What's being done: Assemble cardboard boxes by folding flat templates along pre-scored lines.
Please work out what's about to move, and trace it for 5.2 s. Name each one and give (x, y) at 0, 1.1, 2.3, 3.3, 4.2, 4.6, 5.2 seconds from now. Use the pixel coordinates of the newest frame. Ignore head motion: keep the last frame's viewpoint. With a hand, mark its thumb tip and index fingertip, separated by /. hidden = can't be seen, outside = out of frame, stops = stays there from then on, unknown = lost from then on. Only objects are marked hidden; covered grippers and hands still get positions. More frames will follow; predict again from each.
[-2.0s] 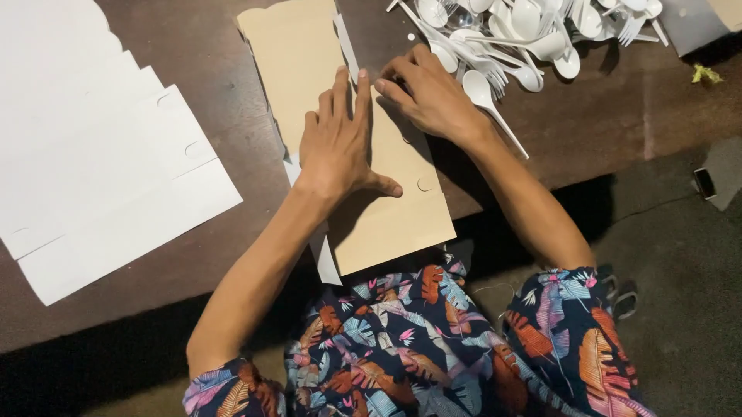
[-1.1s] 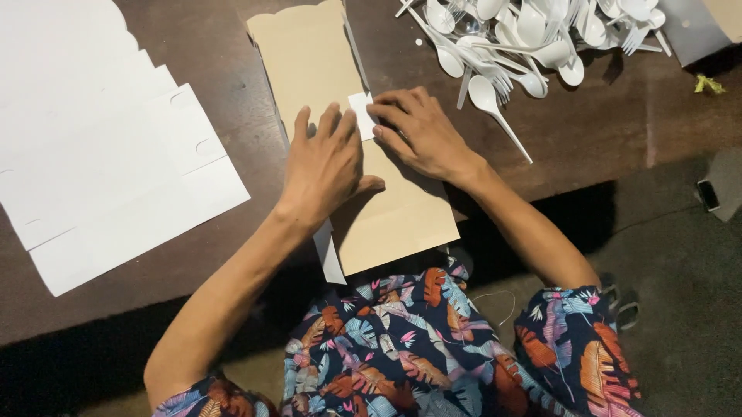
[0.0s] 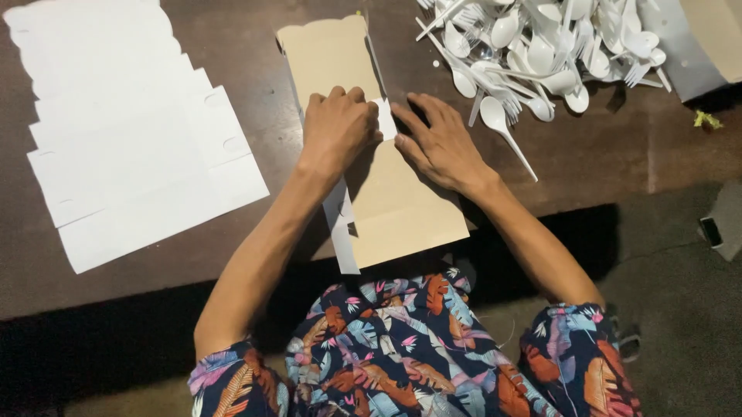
brown and white cardboard box template: (359, 145) (354, 140) (354, 138) (360, 143) (343, 139) (343, 116) (343, 119)
left hand: (377, 132)/(371, 125) (370, 155)/(339, 105) (397, 161)/(373, 108) (389, 156)/(381, 114) (391, 199)/(388, 123) (389, 182)/(386, 101) (386, 184)/(382, 105)
right hand: (397, 138)/(390, 109) (382, 130)/(383, 95) (411, 141)/(410, 122) (426, 208)/(437, 190) (389, 214)/(393, 183) (374, 148)/(382, 100) (394, 249)/(404, 188)

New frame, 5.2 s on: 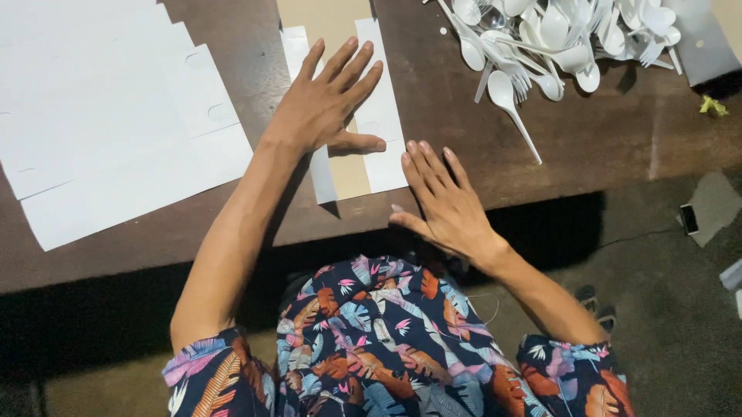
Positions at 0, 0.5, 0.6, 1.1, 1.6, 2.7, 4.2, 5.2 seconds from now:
left hand: (385, 150)/(382, 63) (385, 154)/(380, 62) (385, 154)/(381, 63) (384, 155)/(380, 63) (385, 156)/(382, 61) (350, 111)/(352, 60) (418, 112)/(402, 118) (421, 114)/(411, 123)
right hand: (390, 219)/(403, 154) (385, 104)/(389, 60) (385, 119)/(388, 69) (405, 232)/(404, 182) (394, 130)/(394, 80) (379, 124)/(393, 84) (418, 117)/(430, 84) (429, 121)/(426, 103)

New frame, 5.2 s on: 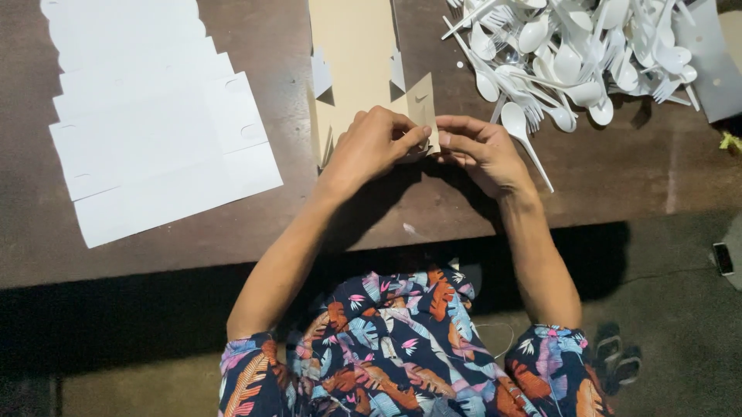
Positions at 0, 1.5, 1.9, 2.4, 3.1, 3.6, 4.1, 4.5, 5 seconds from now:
brown and white cardboard box template: (362, 90) (330, 83) (330, 85) (335, 84) (334, 82) (338, 82) (360, 65) (364, 68) (367, 106)
left hand: (429, 131)/(421, 139) (289, 157)/(300, 171) (300, 156)/(302, 169) (301, 140)/(305, 156) (309, 146)/(281, 151) (306, 139)/(281, 127) (399, 11)/(370, 22) (403, 37)/(393, 51) (409, 97)/(402, 91)
right hand: (439, 139)/(437, 122) (305, 144)/(300, 108) (307, 147)/(297, 111) (307, 153)/(299, 129) (311, 147)/(313, 149) (335, 117)/(343, 112) (414, 60)/(419, 80) (421, 68)/(422, 78) (422, 74)/(420, 81)

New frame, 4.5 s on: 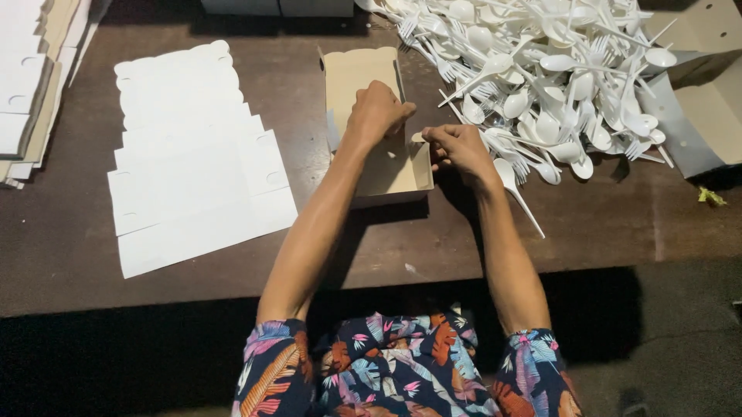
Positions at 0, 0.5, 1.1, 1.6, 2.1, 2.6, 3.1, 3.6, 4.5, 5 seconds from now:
brown and white cardboard box template: (374, 132) (377, 162) (372, 133) (372, 138) (372, 139) (375, 159) (373, 149) (378, 143) stops
left hand: (408, 109)/(399, 119) (413, 156)/(407, 151) (417, 154)/(398, 131) (411, 160)/(394, 149) (410, 158)/(393, 157) (384, 171)/(366, 164) (400, 165)/(383, 170) (411, 164)/(396, 159) (327, 146)/(317, 146) (323, 144)/(322, 151)
right hand: (423, 132)/(424, 141) (424, 137)/(422, 143) (421, 132)/(420, 139) (421, 136)/(421, 142) (419, 139)/(421, 144) (417, 144)/(421, 149) (428, 140)/(425, 141) (421, 141)/(422, 140) (356, 146)/(355, 149) (373, 154)/(374, 161)

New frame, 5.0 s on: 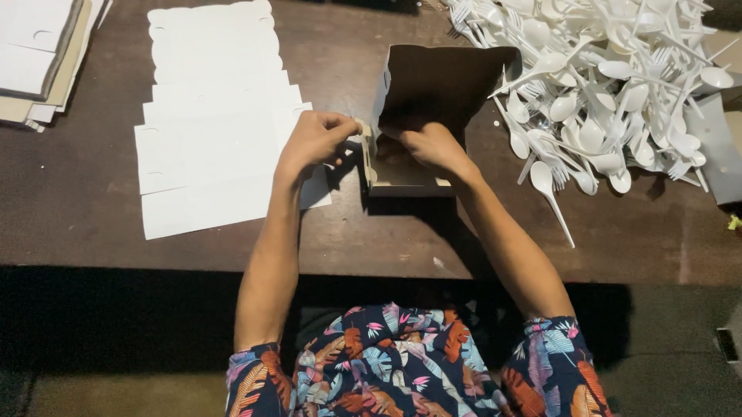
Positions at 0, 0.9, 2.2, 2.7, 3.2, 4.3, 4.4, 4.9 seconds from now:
brown and white cardboard box template: (417, 127) (415, 129) (414, 128) (413, 145) (420, 151) (409, 144) (408, 144) (410, 138)
left hand: (361, 124)/(358, 131) (364, 130)/(361, 148) (384, 144)/(373, 117) (364, 130)/(371, 109) (384, 145)/(361, 101) (463, 129)/(465, 110) (464, 129)/(466, 110) (466, 133)/(473, 123)
right hand: (408, 141)/(406, 148) (359, 136)/(381, 162) (392, 144)/(399, 153) (451, 137)/(455, 123) (490, 134)/(508, 122) (475, 119)/(477, 114) stops

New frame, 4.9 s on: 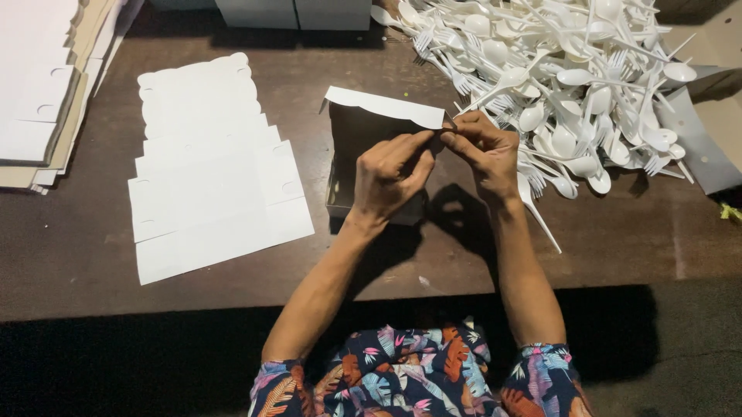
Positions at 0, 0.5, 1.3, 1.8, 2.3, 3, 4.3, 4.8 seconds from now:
brown and white cardboard box template: (380, 158) (376, 157) (375, 156) (409, 152) (409, 156) (410, 157) (420, 160) (423, 159)
left hand: (430, 147)/(435, 138) (434, 141)/(433, 135) (424, 142)/(422, 132) (377, 124)/(352, 123) (383, 124)/(367, 124) (378, 130)/(377, 120) stops
right hand: (439, 138)/(444, 127) (439, 134)/(442, 127) (443, 137)/(441, 119) (479, 113)/(485, 101) (403, 147)/(418, 147) (404, 106)/(401, 100) (392, 129)/(391, 126) (387, 131)/(392, 122)

